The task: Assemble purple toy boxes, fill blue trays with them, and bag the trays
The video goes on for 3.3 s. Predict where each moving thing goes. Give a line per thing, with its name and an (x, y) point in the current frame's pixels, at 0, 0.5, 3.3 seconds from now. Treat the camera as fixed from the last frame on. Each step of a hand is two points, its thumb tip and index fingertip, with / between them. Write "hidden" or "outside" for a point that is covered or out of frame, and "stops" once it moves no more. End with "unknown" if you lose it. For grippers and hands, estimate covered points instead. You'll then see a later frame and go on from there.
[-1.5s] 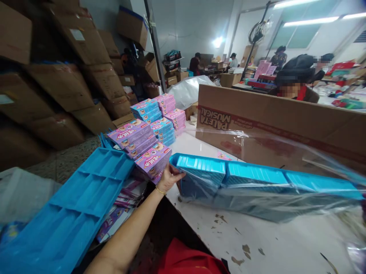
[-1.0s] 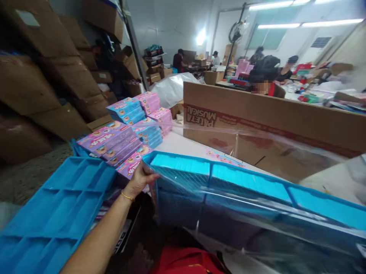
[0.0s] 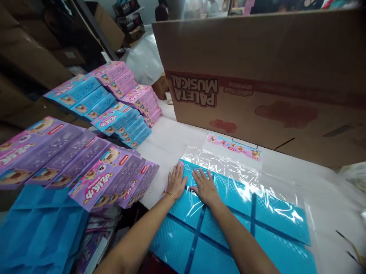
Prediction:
filled blue tray in clear bag: (229, 232) (222, 201) (228, 215)
left hand: (185, 175)/(183, 165) (185, 149)/(185, 149) (179, 148)/(183, 149)
right hand: (191, 188)/(192, 174) (192, 184)/(190, 172) (300, 182)/(304, 182)

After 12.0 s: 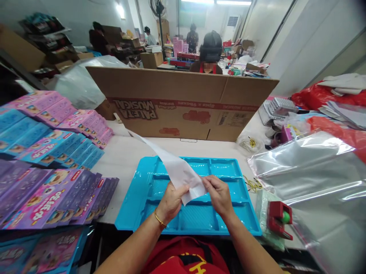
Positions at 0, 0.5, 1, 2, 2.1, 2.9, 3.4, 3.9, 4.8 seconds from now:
empty blue tray: hidden hidden (199, 195) (199, 195) (199, 195) (199, 195) (199, 195) (199, 195) (188, 197)
pink cartoon sticker strip: hidden hidden (162, 205) (106, 224) (107, 221) (138, 194) (139, 193) (140, 192) (137, 191)
right hand: (205, 180)/(201, 181) (223, 174)/(223, 174) (165, 190)/(163, 194) (159, 211)/(157, 209) (160, 199)/(159, 198) (153, 162)/(155, 161) (152, 161)/(155, 160) (151, 161)/(153, 161) (182, 171)/(182, 169)

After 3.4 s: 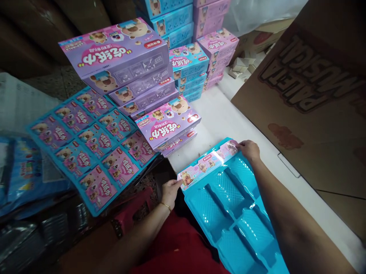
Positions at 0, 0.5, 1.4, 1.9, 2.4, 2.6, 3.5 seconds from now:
empty blue tray: (249, 228) (249, 228) (240, 215) (240, 210) (247, 220) (257, 234) (257, 234)
gold cord: hidden hidden hidden outside outside outside (216, 215)
left hand: (184, 180)/(182, 183) (184, 179)/(182, 183) (183, 174)/(181, 171) unknown
right hand: (238, 145)/(238, 146) (236, 144)/(236, 145) (273, 200)/(269, 194) outside outside outside (227, 211)/(224, 206)

